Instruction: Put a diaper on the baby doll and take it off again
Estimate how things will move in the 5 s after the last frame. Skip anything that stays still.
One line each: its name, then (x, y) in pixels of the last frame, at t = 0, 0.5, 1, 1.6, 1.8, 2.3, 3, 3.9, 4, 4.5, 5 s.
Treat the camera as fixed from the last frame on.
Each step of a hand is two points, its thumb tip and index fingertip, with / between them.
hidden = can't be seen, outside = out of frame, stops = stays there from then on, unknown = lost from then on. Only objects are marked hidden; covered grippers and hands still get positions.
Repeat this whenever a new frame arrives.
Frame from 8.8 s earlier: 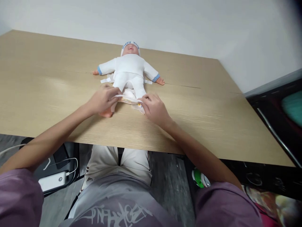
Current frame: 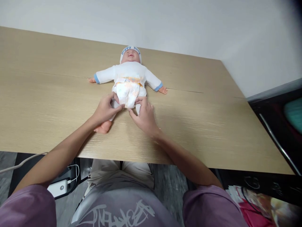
baby doll in white outfit: (129, 79) (129, 79) (129, 79) (129, 79) (129, 79) (129, 81) (153, 223) (138, 214) (138, 210) (137, 221) (133, 201)
white disposable diaper: (128, 92) (128, 94) (129, 94) (128, 94) (129, 94) (129, 94) (129, 94) (143, 202) (144, 201) (144, 213) outside
left hand: (124, 105)/(117, 104) (125, 106)/(120, 100) (126, 102)/(124, 102) (123, 99)/(119, 99) (116, 95)/(111, 93) (114, 81)/(107, 73) unknown
right hand: (130, 110)/(134, 102) (133, 106)/(136, 105) (134, 102)/(136, 105) (134, 105)/(136, 106) (138, 109)/(139, 103) (145, 83)/(150, 76) (164, 173)/(150, 164) (146, 185)/(145, 182) (146, 180)/(145, 182) (139, 194)/(135, 181) (159, 208)/(160, 216)

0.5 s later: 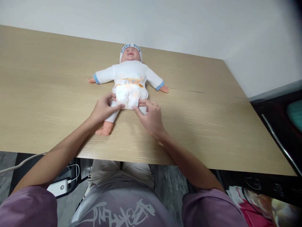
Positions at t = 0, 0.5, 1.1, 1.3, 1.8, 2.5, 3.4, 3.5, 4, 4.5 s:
baby doll in white outfit: (129, 79) (129, 79) (129, 79) (129, 79) (130, 81) (154, 225) (138, 214) (138, 210) (137, 221) (133, 201)
white disposable diaper: (129, 93) (129, 94) (129, 94) (129, 94) (129, 94) (129, 94) (144, 203) (144, 202) (144, 213) outside
left hand: (125, 106)/(120, 100) (126, 102)/(124, 102) (124, 99)/(120, 99) (117, 95)/(111, 92) (114, 80)/(108, 72) unknown
right hand: (134, 106)/(137, 105) (135, 102)/(136, 105) (135, 105)/(137, 105) (139, 109)/(140, 103) (146, 82)/(150, 76) (165, 174)/(150, 165) (146, 186)/(145, 183) (146, 181)/(146, 182) (139, 194)/(135, 181) (159, 209)/(160, 216)

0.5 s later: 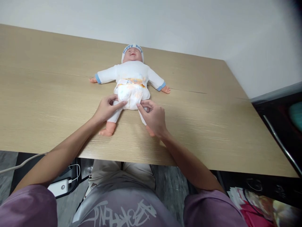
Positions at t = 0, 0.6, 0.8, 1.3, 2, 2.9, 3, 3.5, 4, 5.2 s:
baby doll in white outfit: (132, 80) (132, 80) (132, 80) (131, 81) (156, 226) (140, 214) (140, 211) (139, 222) (134, 201) outside
white disposable diaper: (131, 94) (130, 94) (131, 94) (131, 94) (131, 94) (145, 203) (145, 202) (145, 214) outside (146, 174)
left hand: (128, 102)/(126, 102) (126, 99)/(121, 99) (118, 95)/(112, 92) (116, 80)/(109, 72) unknown
right hand: (136, 102)/(138, 105) (136, 106)/(138, 106) (140, 110)/(141, 103) (147, 83)/(152, 76) (167, 175)/(152, 166) (147, 186)/(146, 183) (148, 181)/(147, 183) (141, 195)/(136, 182) (160, 210)/(162, 217) (147, 171)/(154, 163)

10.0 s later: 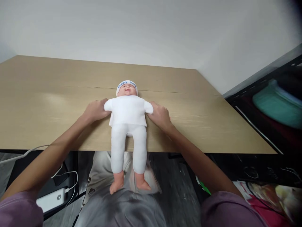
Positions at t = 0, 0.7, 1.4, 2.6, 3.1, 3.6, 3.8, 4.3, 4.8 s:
baby doll in white outfit: (128, 118) (127, 98) (127, 86) (125, 84) stops
white disposable diaper: (150, 177) (150, 177) (150, 177) (150, 177) (137, 171) (134, 175) (129, 166) (127, 167) (122, 143)
left hand: (110, 110)/(107, 107) (111, 94)/(106, 88) (107, 87)/(104, 79) (120, 171)/(120, 163) unknown
right hand: (148, 110)/(149, 108) (144, 99)/(146, 92) (145, 90)/(148, 83) (149, 166)/(150, 162) (142, 166)/(143, 161) (144, 191)/(147, 181) (139, 170)/(144, 159) (121, 146)/(122, 131) (119, 139)/(121, 126)

